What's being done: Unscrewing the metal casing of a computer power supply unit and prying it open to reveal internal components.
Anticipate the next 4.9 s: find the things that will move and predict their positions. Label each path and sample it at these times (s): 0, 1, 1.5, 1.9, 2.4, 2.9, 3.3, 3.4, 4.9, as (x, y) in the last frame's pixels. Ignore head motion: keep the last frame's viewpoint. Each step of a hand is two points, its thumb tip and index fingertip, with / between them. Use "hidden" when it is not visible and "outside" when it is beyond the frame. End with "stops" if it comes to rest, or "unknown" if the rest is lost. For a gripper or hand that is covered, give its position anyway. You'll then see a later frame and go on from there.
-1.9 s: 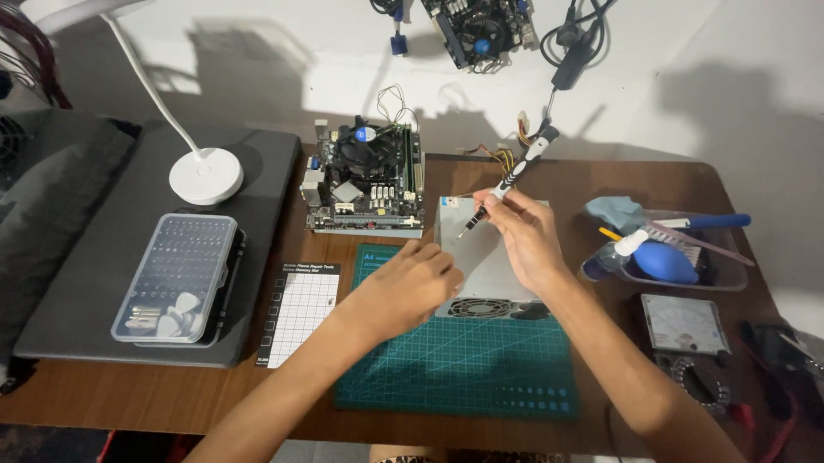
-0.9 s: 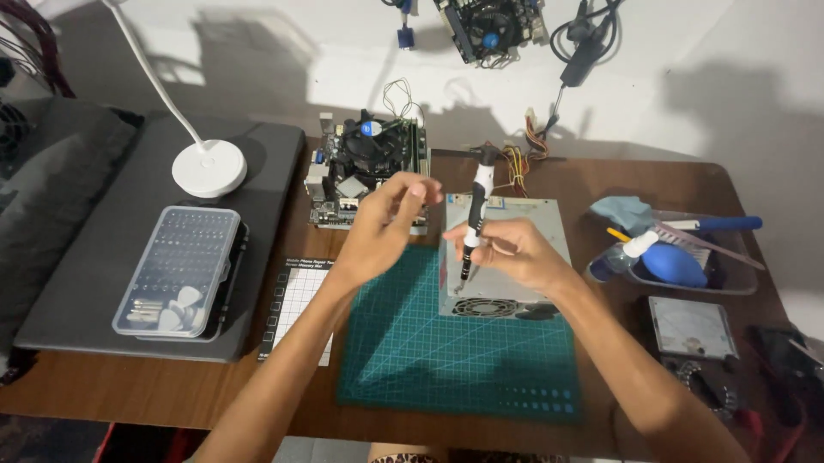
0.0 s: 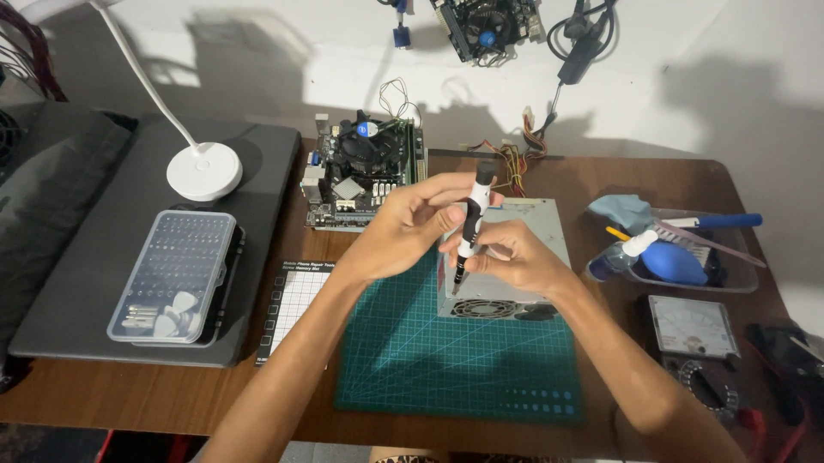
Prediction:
black and white precision screwdriver: (470, 226) (465, 226) (467, 228) (474, 229) (485, 213) (511, 187) (511, 187) (508, 188) (501, 192)
tiny casing screw: (455, 295) (456, 293) (455, 293) (458, 294) (455, 291) (452, 295) (455, 290) (435, 268) hidden
left hand: (467, 211)/(492, 181) (485, 230)/(492, 190) (492, 234)/(469, 193) (492, 247)/(508, 207) (439, 181)/(445, 184) (455, 310)/(462, 287) (457, 292)/(460, 283) (430, 270)/(439, 258) (318, 292)/(320, 285)
right hand: (459, 267)/(448, 261) (453, 270)/(446, 256) (456, 276)/(449, 246) (455, 289)/(461, 254) (454, 254)/(450, 232) (472, 211)/(475, 194) (470, 216)/(471, 198) (468, 218)/(472, 198) (464, 223)/(469, 199)

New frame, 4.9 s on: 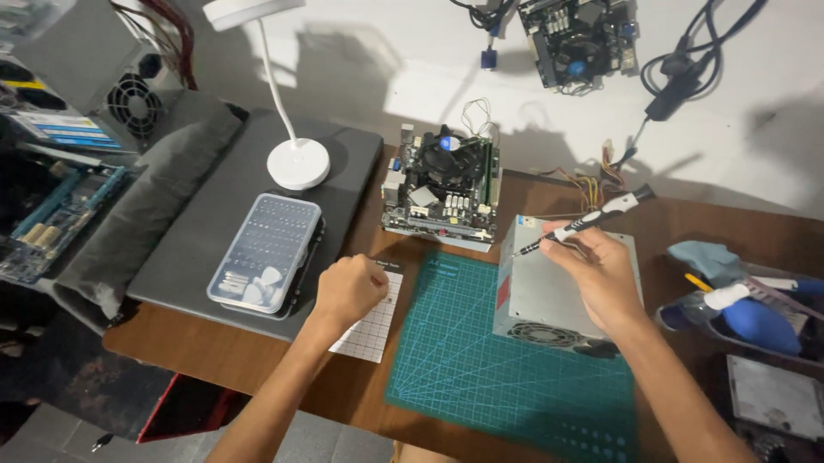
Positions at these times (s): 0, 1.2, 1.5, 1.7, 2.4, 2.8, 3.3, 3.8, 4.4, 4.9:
black and white precision screwdriver: (586, 223) (404, 268) (387, 283) stops
left hand: (383, 290)/(384, 284) (410, 273)/(403, 256) (390, 290)/(383, 278) (386, 293)/(381, 284) (502, 323)/(480, 243) (542, 330)/(523, 212) (539, 335)/(521, 211) (534, 335)/(518, 213) (543, 352)/(512, 218) (538, 360)/(508, 234)
right hand: (541, 247)/(548, 225) (408, 301)/(412, 302) (398, 308)/(404, 322) (395, 312)/(407, 328) (532, 295)/(544, 204) (559, 335)/(530, 213) (564, 340)/(557, 259) (569, 342)/(551, 255) (543, 326)/(554, 229) (596, 227)/(581, 225)

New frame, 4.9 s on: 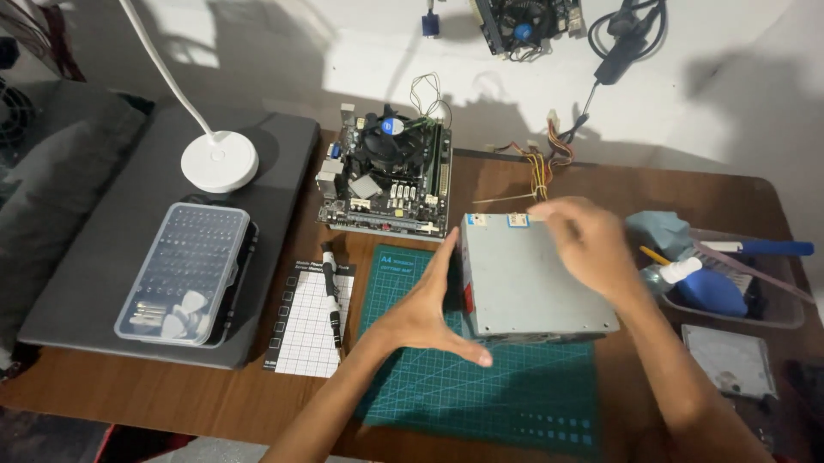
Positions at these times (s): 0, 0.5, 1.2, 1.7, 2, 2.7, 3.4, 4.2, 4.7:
grey metal power supply unit: (534, 277) (536, 276) (510, 269) (522, 276) (522, 278) (526, 280) (526, 278) stops
left hand: (494, 371)/(456, 228) (515, 296)/(464, 215) (476, 262)/(462, 221) (498, 281)/(467, 223) (493, 279)/(466, 220) (533, 346)/(541, 223) (541, 352)/(535, 250) (517, 350)/(525, 242) (534, 308)/(496, 186)
right hand: (547, 212)/(533, 209) (588, 198)/(566, 205) (580, 217)/(575, 190) (582, 230)/(568, 219) (587, 231)/(568, 215) (562, 228)/(566, 217) (565, 231)/(573, 219) (533, 351)/(528, 234) (505, 281)/(527, 201)

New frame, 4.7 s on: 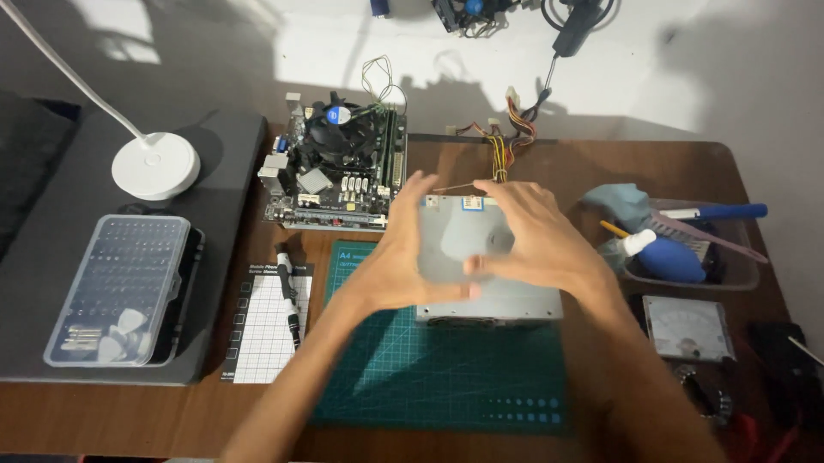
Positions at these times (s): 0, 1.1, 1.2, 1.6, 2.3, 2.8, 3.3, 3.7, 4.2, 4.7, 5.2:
left hand: (482, 298)/(440, 174) (438, 290)/(414, 221) (432, 282)/(411, 222) (456, 333)/(413, 222) (444, 346)/(406, 224) (414, 260)/(414, 241) (438, 262)/(431, 261) (442, 261)/(435, 283) (495, 311)/(448, 206) (516, 331)/(498, 191) (508, 333)/(500, 210)
right hand: (457, 271)/(477, 185) (454, 193)/(460, 208) (453, 192)/(459, 209) (444, 198)/(458, 200) (441, 328)/(426, 238) (455, 314)/(452, 230) (453, 330)/(449, 244) (446, 318)/(437, 230) (523, 204)/(522, 189) (518, 212)/(531, 196) (522, 215)/(529, 196)

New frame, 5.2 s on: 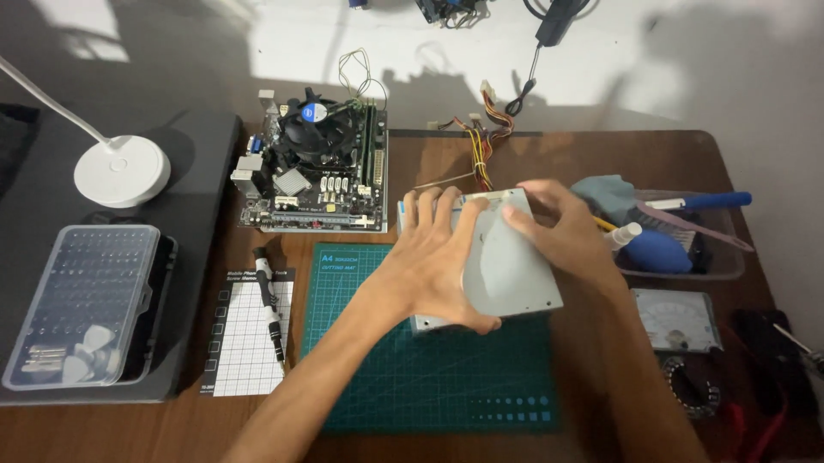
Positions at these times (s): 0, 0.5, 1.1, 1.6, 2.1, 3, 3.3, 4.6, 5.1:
left hand: (495, 333)/(484, 207) (487, 338)/(488, 220) (439, 345)/(398, 203) (437, 346)/(389, 202) (435, 347)/(393, 204) (440, 347)/(397, 205) (435, 347)/(396, 206) (460, 356)/(417, 192) (471, 357)/(440, 215)
right hand: (508, 211)/(515, 191) (499, 214)/(512, 180) (441, 345)/(421, 212) (425, 187)/(440, 188) (414, 167)/(438, 192) (416, 176)/(437, 202) (416, 177)/(440, 199) (476, 206)/(487, 187) (511, 162)/(458, 178)

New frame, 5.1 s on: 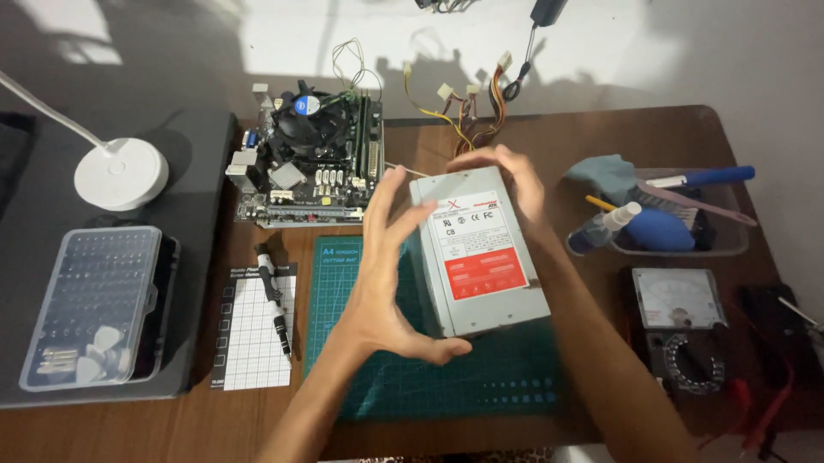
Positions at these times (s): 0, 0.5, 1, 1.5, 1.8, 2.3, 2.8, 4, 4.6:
grey metal power supply unit: (479, 252) (478, 257) stops
left hand: (469, 347)/(431, 207) (465, 345)/(411, 174) (459, 349)/(419, 193) (453, 350)/(442, 226) (454, 348)/(441, 240) (460, 362)/(444, 273) (447, 322)/(437, 298) (403, 273)/(433, 271) (434, 191)/(438, 179)
right hand: (503, 149)/(451, 167) (468, 345)/(431, 168) (479, 356)/(438, 176) (479, 356)/(440, 180) (479, 353)/(440, 180) (478, 357)/(442, 179) (477, 356)/(437, 178) (470, 341)/(448, 171) (428, 157)/(438, 178)

